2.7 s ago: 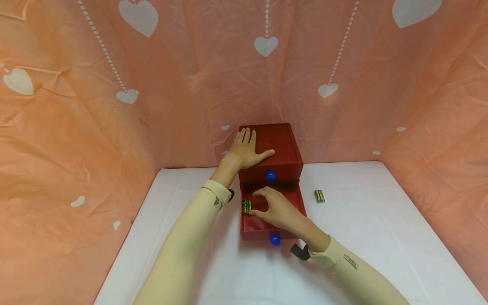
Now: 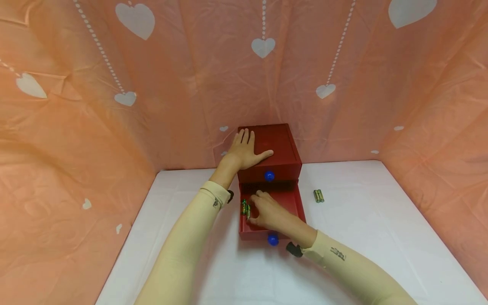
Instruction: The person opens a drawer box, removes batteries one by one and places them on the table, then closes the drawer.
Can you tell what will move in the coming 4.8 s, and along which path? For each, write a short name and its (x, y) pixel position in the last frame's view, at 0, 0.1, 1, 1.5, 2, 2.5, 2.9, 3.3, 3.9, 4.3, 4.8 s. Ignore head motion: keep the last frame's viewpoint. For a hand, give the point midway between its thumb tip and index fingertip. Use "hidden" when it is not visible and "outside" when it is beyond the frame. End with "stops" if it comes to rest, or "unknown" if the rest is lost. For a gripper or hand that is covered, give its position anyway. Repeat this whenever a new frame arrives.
green and gold battery: (248, 210) (248, 210) (248, 207) (255, 207) (265, 204) (278, 201) (290, 198) (300, 196) (310, 202) (316, 204) (322, 207)
right hand: (246, 214) (246, 214) (245, 210) (251, 209) (262, 207) (275, 205) (288, 201) (298, 197) (307, 203) (313, 207) (319, 209)

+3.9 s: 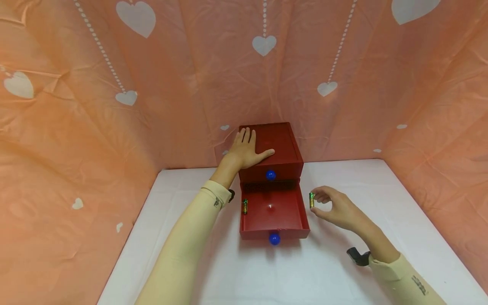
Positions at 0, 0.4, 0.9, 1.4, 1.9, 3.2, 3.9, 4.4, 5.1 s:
green and gold battery: (312, 201) (318, 203) (324, 206) (325, 209) stops
right hand: (309, 203) (315, 206) (321, 208) (322, 212) (321, 214) (321, 214) (320, 211) (315, 204) (304, 198)

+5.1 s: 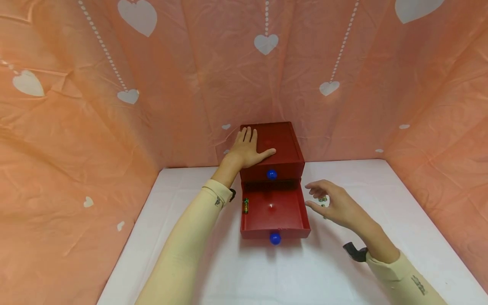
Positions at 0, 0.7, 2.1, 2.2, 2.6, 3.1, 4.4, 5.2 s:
right hand: (305, 198) (280, 199) (250, 204) (249, 204) (247, 205) (245, 204) (244, 208) (244, 211)

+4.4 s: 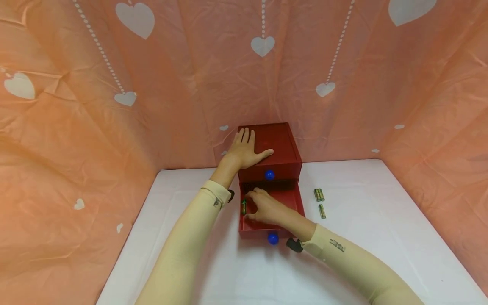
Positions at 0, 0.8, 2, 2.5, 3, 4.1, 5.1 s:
green and gold battery: (244, 208) (245, 212) (246, 206) (249, 203) (257, 202) (287, 200) (312, 197)
right hand: (242, 209) (242, 212) (243, 207) (246, 205) (254, 205) (286, 203) (310, 201)

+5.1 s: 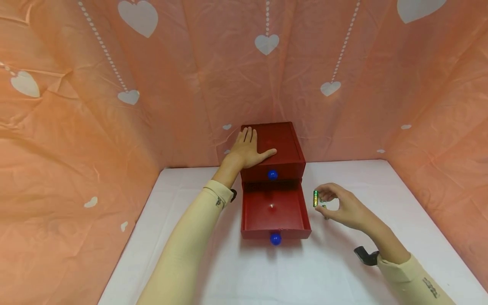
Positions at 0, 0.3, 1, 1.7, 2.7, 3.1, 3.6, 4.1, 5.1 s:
green and gold battery: (316, 198) (322, 200) (330, 205) (331, 211) stops
right hand: (313, 202) (319, 203) (327, 207) (329, 214) (327, 214) (328, 213) (324, 209) (315, 207) (298, 225)

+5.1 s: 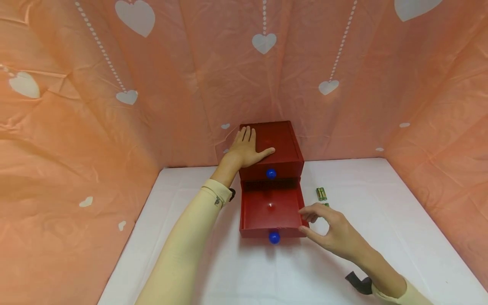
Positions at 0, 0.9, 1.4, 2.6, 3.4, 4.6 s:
right hand: (296, 225) (284, 243) (280, 250) (274, 252) (273, 247) (271, 235)

